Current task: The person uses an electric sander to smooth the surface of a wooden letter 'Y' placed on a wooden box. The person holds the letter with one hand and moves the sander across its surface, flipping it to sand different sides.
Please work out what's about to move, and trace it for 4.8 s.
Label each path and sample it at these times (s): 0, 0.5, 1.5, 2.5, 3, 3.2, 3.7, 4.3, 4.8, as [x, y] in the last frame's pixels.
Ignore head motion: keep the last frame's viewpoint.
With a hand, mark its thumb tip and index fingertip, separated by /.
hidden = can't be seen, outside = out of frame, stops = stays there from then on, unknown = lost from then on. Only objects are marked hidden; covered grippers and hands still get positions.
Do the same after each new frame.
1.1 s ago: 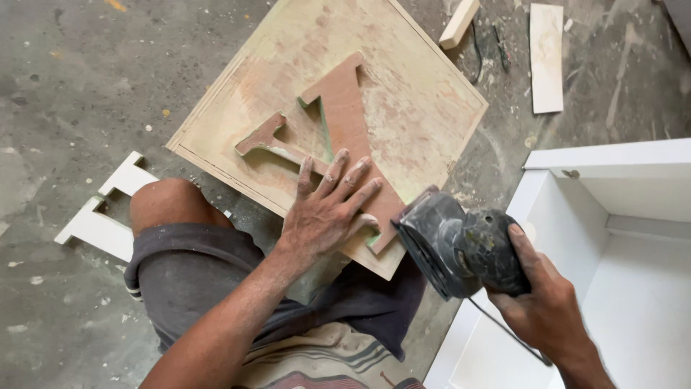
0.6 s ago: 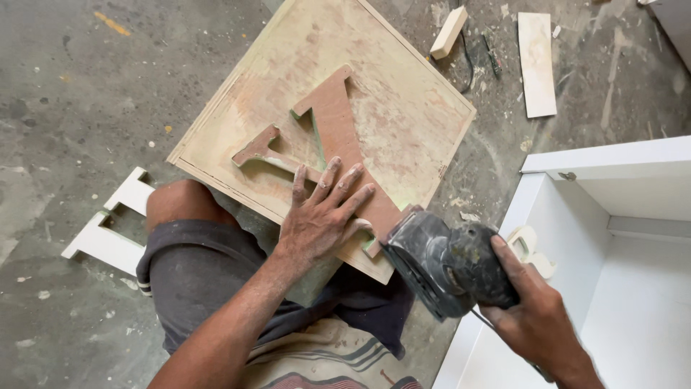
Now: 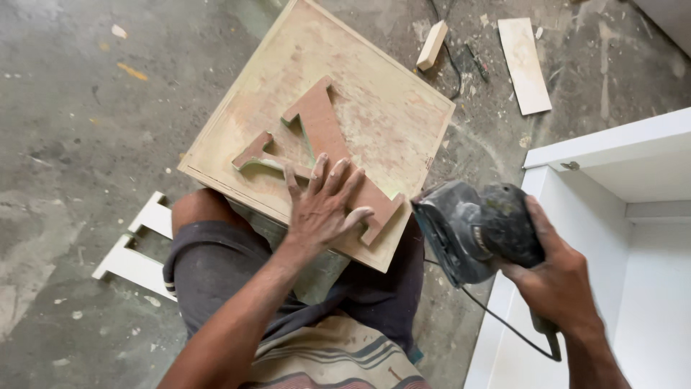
brown wooden letter Y: [322, 171] [330, 172] [329, 209] stops
black electric sander: [478, 230] [500, 265] [421, 191] [385, 117] [385, 103] [385, 109] [383, 116] [387, 103] [393, 103]
left hand: [377, 215]/[360, 167] [359, 218]/[350, 213] [365, 230]/[344, 173] [358, 244]/[345, 171] stops
right hand: [499, 267]/[531, 197] [515, 302]/[560, 241] [440, 214]/[460, 143] [405, 137]/[419, 62] [415, 124]/[432, 43] [415, 132]/[433, 50] [412, 136]/[431, 59] [417, 127]/[437, 51] [419, 126]/[446, 50]

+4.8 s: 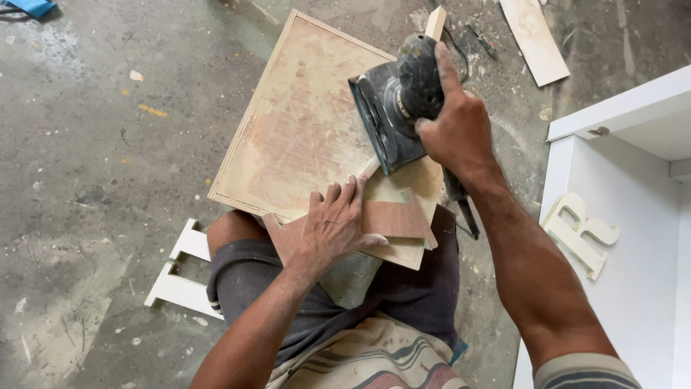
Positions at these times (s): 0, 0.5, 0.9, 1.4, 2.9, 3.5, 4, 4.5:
black electric sander: [401, 106] [396, 118] [415, 77] [451, 184] [425, 175] [424, 178] [426, 171] [424, 163]
right hand: [430, 124]/[446, 46] [430, 138]/[439, 59] [448, 100]/[469, 11] [480, 206]/[487, 127] [462, 191]/[449, 116] [463, 195]/[449, 117] [460, 191]/[452, 114] [460, 184]/[451, 107]

